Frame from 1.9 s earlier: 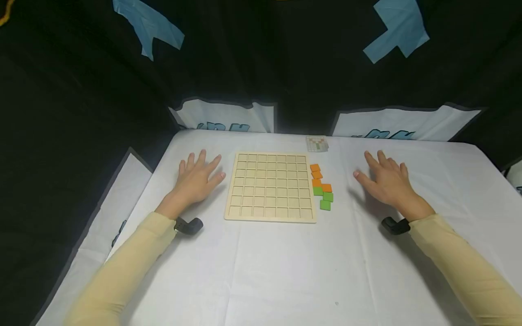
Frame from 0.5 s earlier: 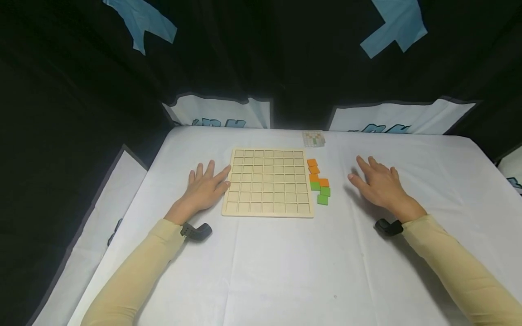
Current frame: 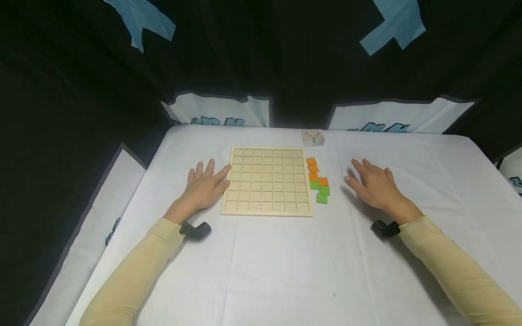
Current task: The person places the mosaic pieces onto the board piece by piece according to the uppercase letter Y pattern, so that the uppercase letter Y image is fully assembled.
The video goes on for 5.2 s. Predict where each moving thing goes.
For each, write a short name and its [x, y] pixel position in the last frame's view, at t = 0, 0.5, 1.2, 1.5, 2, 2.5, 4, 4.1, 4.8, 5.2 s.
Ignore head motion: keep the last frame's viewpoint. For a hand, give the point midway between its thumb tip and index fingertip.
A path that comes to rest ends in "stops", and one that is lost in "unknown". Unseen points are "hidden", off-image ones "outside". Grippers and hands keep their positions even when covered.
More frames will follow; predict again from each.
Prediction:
green square mosaic tile: [325, 190] [325, 190] [325, 190] [325, 190] [323, 191] [324, 191] [306, 186] [303, 185] [276, 189] [269, 192]
right hand: [342, 169] [333, 176] [322, 187] [320, 188] [316, 189] [316, 191] [298, 186] [295, 186] [269, 190] [261, 193]

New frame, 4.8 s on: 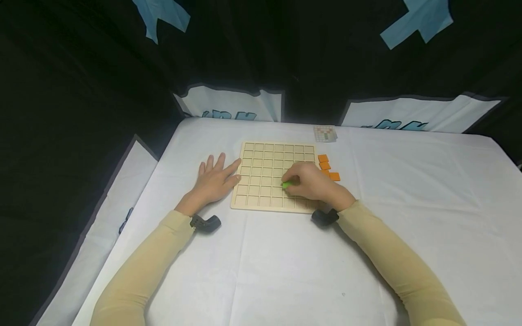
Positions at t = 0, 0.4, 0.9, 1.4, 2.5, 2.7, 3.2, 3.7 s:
green square mosaic tile: [286, 185] [279, 187] [277, 190] stops
right hand: [279, 185] [271, 188] [269, 190] [269, 190] [268, 191] [268, 189] [292, 178] [315, 181]

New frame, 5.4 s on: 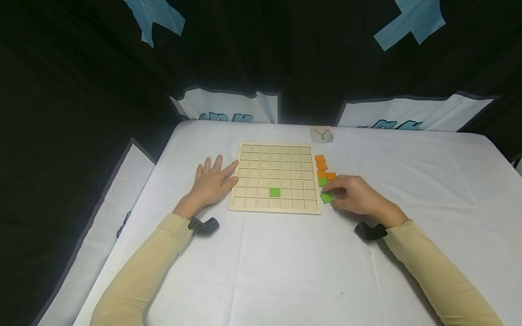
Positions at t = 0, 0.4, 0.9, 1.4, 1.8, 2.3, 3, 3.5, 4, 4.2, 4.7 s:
green square mosaic tile: [327, 197] [327, 197] [327, 198] [327, 197] [327, 197] [327, 196] [322, 192] [312, 185] [293, 181] [292, 180] [282, 177]
right hand: [322, 196] [322, 197] [320, 198] [322, 197] [321, 197] [320, 197] [316, 192] [306, 185] [288, 179] [287, 179] [277, 176]

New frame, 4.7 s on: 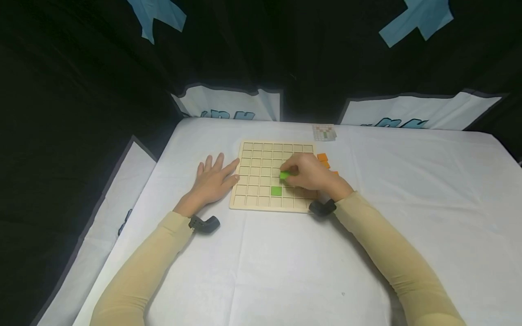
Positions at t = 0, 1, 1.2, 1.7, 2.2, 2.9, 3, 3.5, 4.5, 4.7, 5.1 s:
right hand: [278, 175] [267, 177] stops

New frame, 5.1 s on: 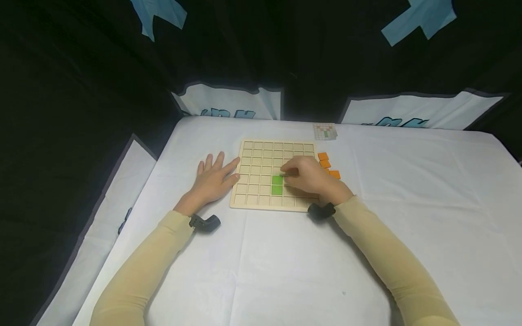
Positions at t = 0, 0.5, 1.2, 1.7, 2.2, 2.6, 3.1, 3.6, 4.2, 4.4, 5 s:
green square mosaic tile: [327, 179] [327, 179] [327, 179] [325, 180] [326, 181] [326, 181] [326, 184] [325, 184] [327, 182] [326, 178] [297, 173]
right hand: [278, 174] [302, 175] [322, 179] [321, 180] [320, 180] [319, 180] [320, 183] [319, 183] [320, 182] [319, 180] [291, 173]

